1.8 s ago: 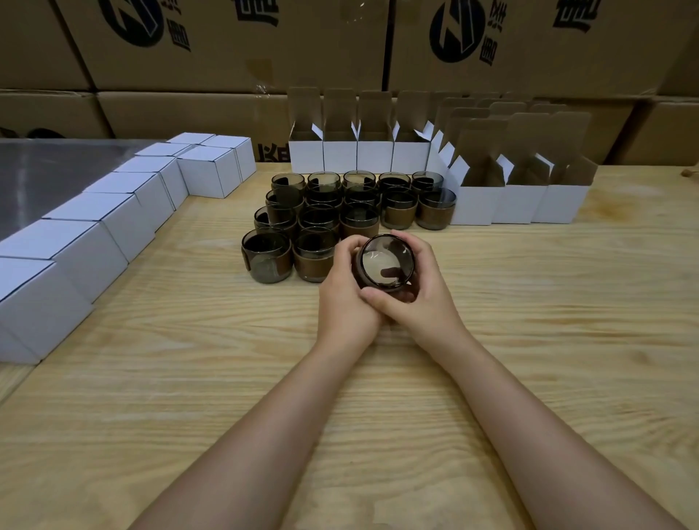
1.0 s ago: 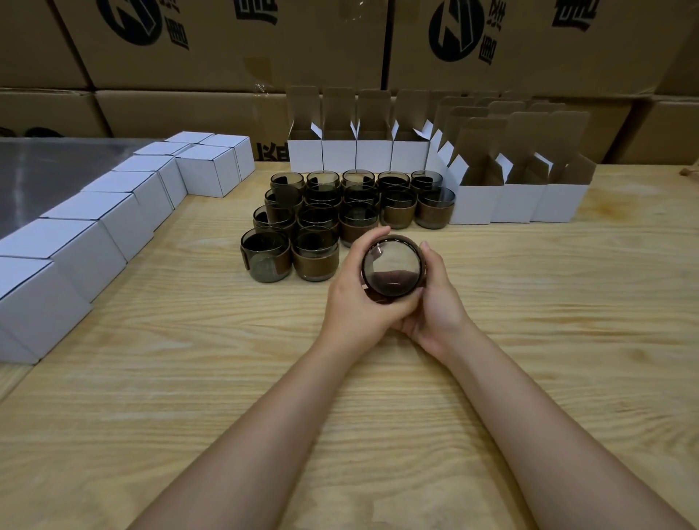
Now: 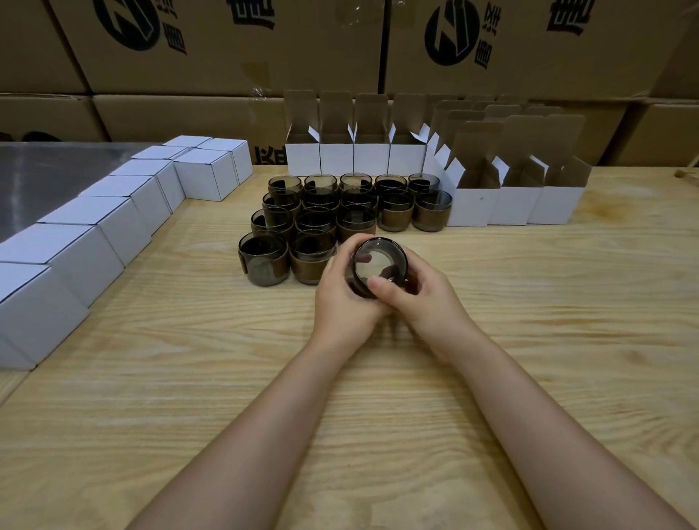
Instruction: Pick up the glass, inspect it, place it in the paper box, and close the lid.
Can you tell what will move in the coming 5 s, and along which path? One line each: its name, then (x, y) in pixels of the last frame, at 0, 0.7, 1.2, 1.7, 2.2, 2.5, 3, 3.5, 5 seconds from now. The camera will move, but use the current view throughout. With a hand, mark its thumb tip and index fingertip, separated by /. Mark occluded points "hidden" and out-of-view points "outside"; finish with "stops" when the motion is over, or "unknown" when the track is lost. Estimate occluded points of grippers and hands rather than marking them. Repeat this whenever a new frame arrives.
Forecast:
smoky glass with brown sleeve: (378, 267) (391, 276) (390, 276) (377, 264) (402, 246) (398, 250) (393, 245) (388, 240) (395, 251)
left hand: (400, 291)/(380, 236) (412, 306)/(396, 245) (404, 293)/(391, 243) (412, 289)/(376, 231) (418, 293)/(370, 219) (407, 276)/(379, 223) (395, 272)/(367, 222) (395, 256)/(365, 215) (408, 275)/(377, 224)
right hand: (366, 280)/(369, 247) (408, 239)/(395, 256) (375, 255)/(393, 253) (405, 244)/(379, 249) (419, 241)/(396, 239) (409, 248)/(401, 233) (391, 256)/(405, 223) (413, 243)/(381, 240) (401, 248)/(398, 241)

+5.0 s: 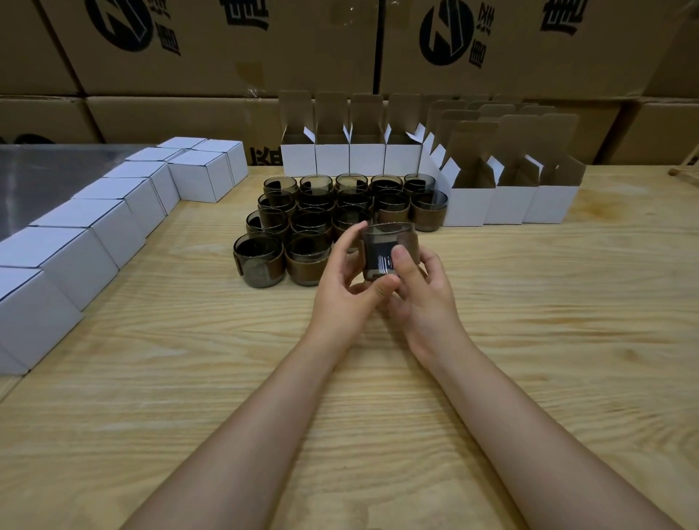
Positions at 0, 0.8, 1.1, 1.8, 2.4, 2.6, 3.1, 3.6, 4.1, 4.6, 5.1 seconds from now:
smoky glass with brown sleeve: (390, 251) (381, 252) (379, 259) (383, 251) (385, 258) (389, 260) (398, 274) (393, 263) (379, 274) (375, 272) (374, 267)
left hand: (404, 276)/(372, 224) (406, 280)/(367, 228) (408, 288)/(376, 225) (398, 282)/(365, 226) (398, 275)/(370, 233) (403, 280)/(376, 230) (405, 312)/(387, 252) (407, 299)/(380, 238) (389, 293)/(362, 244) (385, 292)/(344, 239) (391, 286)/(366, 227)
right hand: (396, 249)/(393, 241) (415, 236)/(388, 244) (387, 252)/(390, 243) (411, 240)/(381, 243) (400, 256)/(379, 244) (410, 247)/(380, 240) (414, 254)/(395, 244) (398, 250)/(386, 241) (401, 259)/(383, 268) (428, 233)/(428, 228) (471, 203)/(459, 183)

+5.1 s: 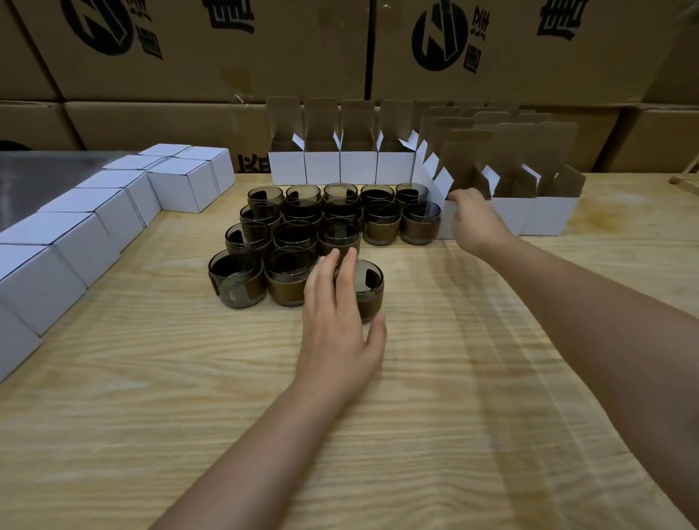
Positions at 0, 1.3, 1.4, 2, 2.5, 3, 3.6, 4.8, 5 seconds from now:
smoky glass with brown sleeve: (362, 291) (362, 291) (362, 291) (362, 291) (362, 291) (362, 291) (362, 291) (342, 227) (403, 235)
small white paper box: (461, 209) (426, 347) (427, 343) (431, 337) (457, 350) (453, 344) (451, 351) (445, 347) (441, 344)
left hand: (377, 308)/(350, 245) (429, 349)/(410, 275) (431, 347)/(409, 275) (440, 349)/(396, 275) (413, 307)/(400, 308) (415, 307)/(398, 302) (452, 367)/(420, 285) (437, 359)/(407, 276) (435, 353)/(395, 264)
right hand: (465, 216)/(452, 194) (447, 287)/(435, 281) (440, 272)/(456, 259) (462, 281)/(463, 268) (483, 289)/(475, 286) (478, 288)/(464, 253) (489, 279)/(462, 260) (324, 218)/(333, 182) (383, 221)/(386, 189)

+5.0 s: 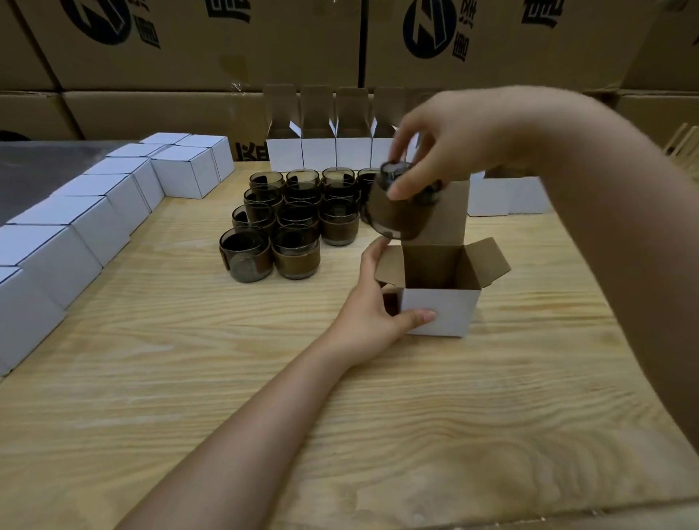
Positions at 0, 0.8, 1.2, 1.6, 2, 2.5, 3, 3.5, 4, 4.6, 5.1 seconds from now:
smoky glass with brown sleeve: (402, 202) (422, 267) (413, 266) (413, 266) (413, 266) hidden hidden hidden hidden hidden hidden
small white paper box: (437, 295) (422, 287) (416, 284) (417, 285) (417, 285) (416, 285) (409, 279) (407, 279) (407, 279) (404, 281) (401, 282)
left hand: (431, 313)/(394, 234) (420, 303)/(365, 222) (415, 299)/(351, 223) (414, 298)/(371, 228) (414, 296)/(393, 223) (412, 297)/(399, 242) (404, 293)/(375, 247) (409, 293)/(385, 241) (401, 271)/(387, 241) (382, 256)/(389, 260) (399, 289)/(388, 255)
right hand: (383, 190)/(385, 163) (399, 279)/(413, 251) (508, 177)/(489, 171) (445, 235)/(432, 227) (430, 248)/(430, 222) (431, 248)/(438, 212) (424, 250)/(422, 244) (418, 257)/(416, 249) (415, 260)/(416, 253) (425, 264)/(410, 265) (416, 291)/(409, 241)

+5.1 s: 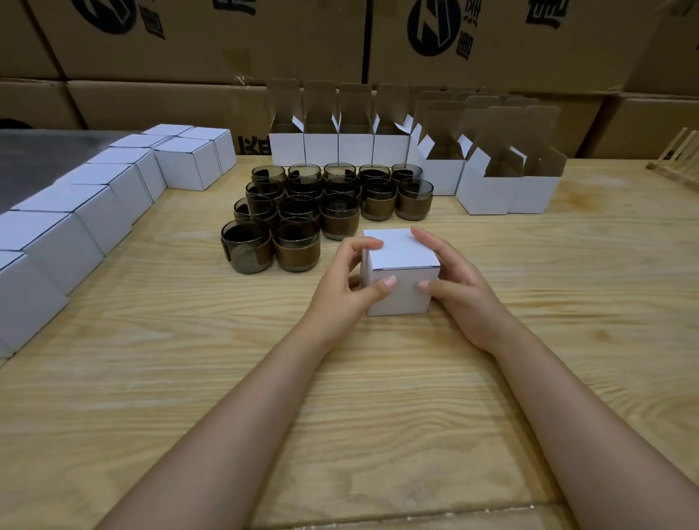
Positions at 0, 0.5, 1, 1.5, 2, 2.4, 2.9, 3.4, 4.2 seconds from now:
small white paper box: (399, 274) (281, 282) (155, 226) (167, 181) stops
smoky glass with brown sleeve: (296, 246) (296, 246) (296, 246) (296, 246) (296, 246) (296, 246) (296, 246) (317, 249) (367, 253)
left hand: (397, 282)/(387, 249) (309, 289)/(260, 255) (172, 213)/(147, 201) (177, 171)/(165, 165) (165, 177)/(143, 152) (290, 216)/(307, 222) (294, 252)/(308, 252) (272, 251)/(281, 251) (359, 282)/(353, 229)
right hand: (413, 284)/(407, 235) (328, 342)/(333, 256) (342, 324)/(337, 263) (341, 309)/(331, 281) (345, 309)/(333, 299) (352, 303)/(340, 298) (340, 284)/(333, 229) (297, 263)/(326, 253) (359, 265)/(376, 233)

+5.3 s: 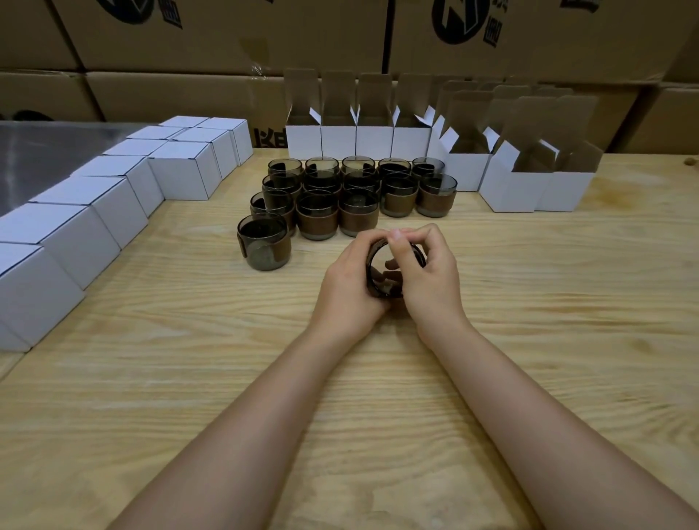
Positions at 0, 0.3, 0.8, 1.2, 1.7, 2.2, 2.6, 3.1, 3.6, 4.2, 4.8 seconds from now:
smoky glass with brown sleeve: (394, 268) (383, 257) (381, 259) (386, 257) (391, 250) (394, 259) (387, 258) (380, 254) (371, 249) (384, 258) (373, 248)
left hand: (396, 290)/(393, 237) (403, 286)/(380, 226) (388, 279)/(378, 227) (386, 270)/(381, 226) (413, 276)/(363, 205) (416, 290)/(394, 216) (404, 282)/(383, 221) (394, 271)/(369, 223) (396, 273)/(366, 221) (402, 283)/(376, 228) (406, 272)/(369, 220)
right hand: (388, 230)/(394, 242) (402, 233)/(380, 224) (370, 285)/(378, 228) (357, 278)/(386, 225) (390, 237)/(401, 236) (416, 224)/(372, 242) (399, 224)/(375, 244) (347, 273)/(369, 239) (390, 245)/(374, 226) (373, 243)/(386, 244) (339, 277)/(378, 219)

